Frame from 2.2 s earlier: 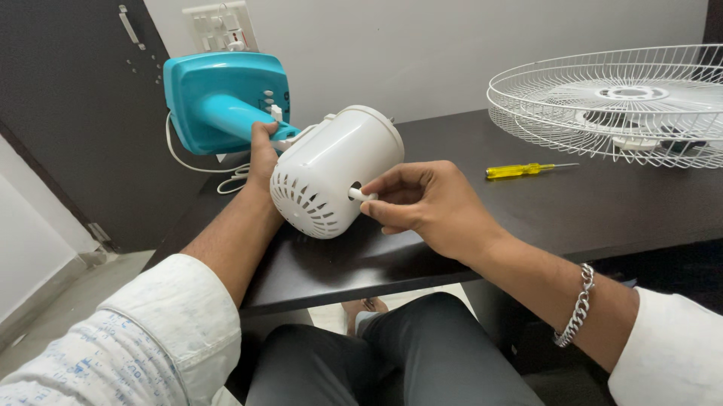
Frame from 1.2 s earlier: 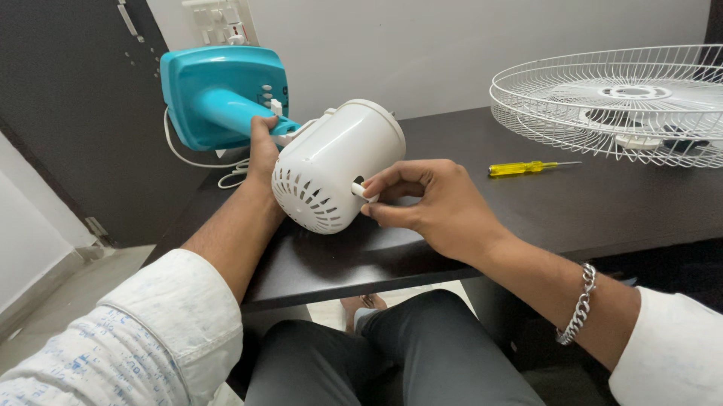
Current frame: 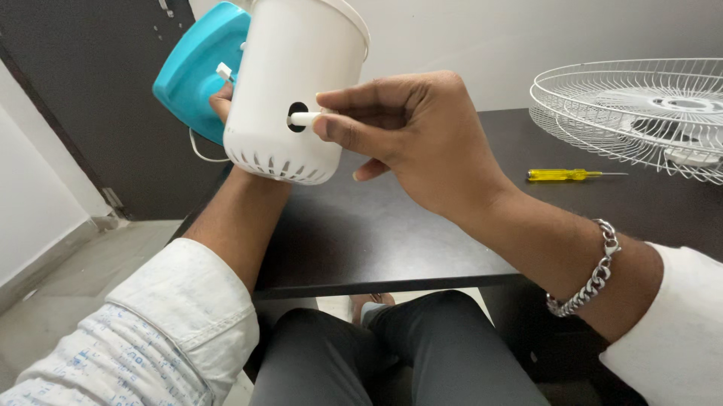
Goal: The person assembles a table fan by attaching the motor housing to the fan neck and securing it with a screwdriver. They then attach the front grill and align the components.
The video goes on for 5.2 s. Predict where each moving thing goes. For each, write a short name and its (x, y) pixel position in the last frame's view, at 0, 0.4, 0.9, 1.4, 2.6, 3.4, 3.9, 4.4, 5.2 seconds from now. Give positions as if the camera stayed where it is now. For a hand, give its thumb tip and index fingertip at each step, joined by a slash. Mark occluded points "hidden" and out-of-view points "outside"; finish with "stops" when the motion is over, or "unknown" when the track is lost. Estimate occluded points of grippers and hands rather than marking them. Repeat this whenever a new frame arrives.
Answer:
teal table fan body with white motor housing: (269, 81) (276, 80) (300, 92) (336, 125) (345, 133) stops
small white oscillation knob: (307, 118) (312, 118) (348, 125) (400, 169) (409, 181) (412, 182) (411, 188) stops
left hand: (229, 77)/(291, 48) (229, 80)/(289, 53) (249, 78)/(306, 70) (297, 93)/(348, 102) (313, 97)/(366, 117) stops
right hand: (326, 124)/(324, 106) (321, 123)/(319, 105) (361, 128)/(354, 110) (409, 184)/(406, 162) (415, 192)/(413, 168) (416, 191)/(416, 174) (410, 202)/(420, 177) (414, 204)/(427, 187) (407, 212)/(417, 184)

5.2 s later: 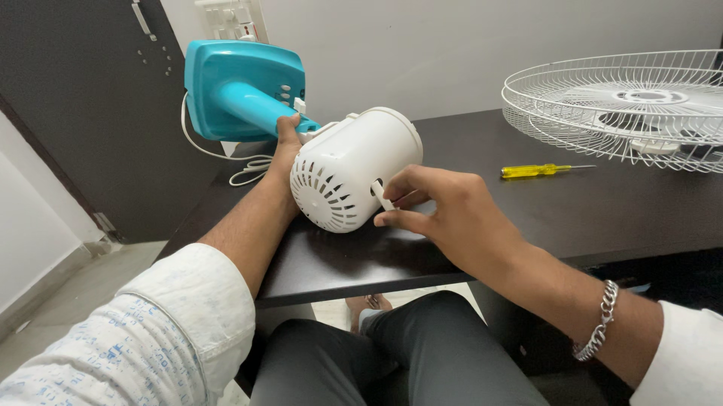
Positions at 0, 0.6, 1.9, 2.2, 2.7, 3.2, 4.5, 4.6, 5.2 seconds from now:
right hand: (381, 219)/(388, 192) (379, 208)/(372, 189) (389, 202)/(387, 180) (386, 210)/(387, 183) (382, 192)/(388, 194) (376, 200)/(399, 178) (387, 182)/(389, 191) (380, 191)/(388, 188) (383, 194)/(394, 189)

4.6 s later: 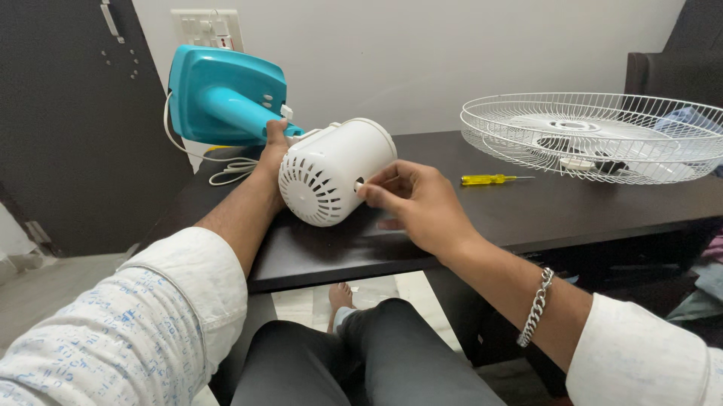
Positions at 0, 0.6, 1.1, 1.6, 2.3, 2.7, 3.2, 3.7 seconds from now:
right hand: (359, 190)/(365, 190) (362, 192)/(371, 191) (357, 203)/(369, 186) (358, 195)/(374, 178) (381, 170)/(374, 186) (363, 193)/(375, 176) (372, 204)/(383, 182) (365, 194)/(374, 184)

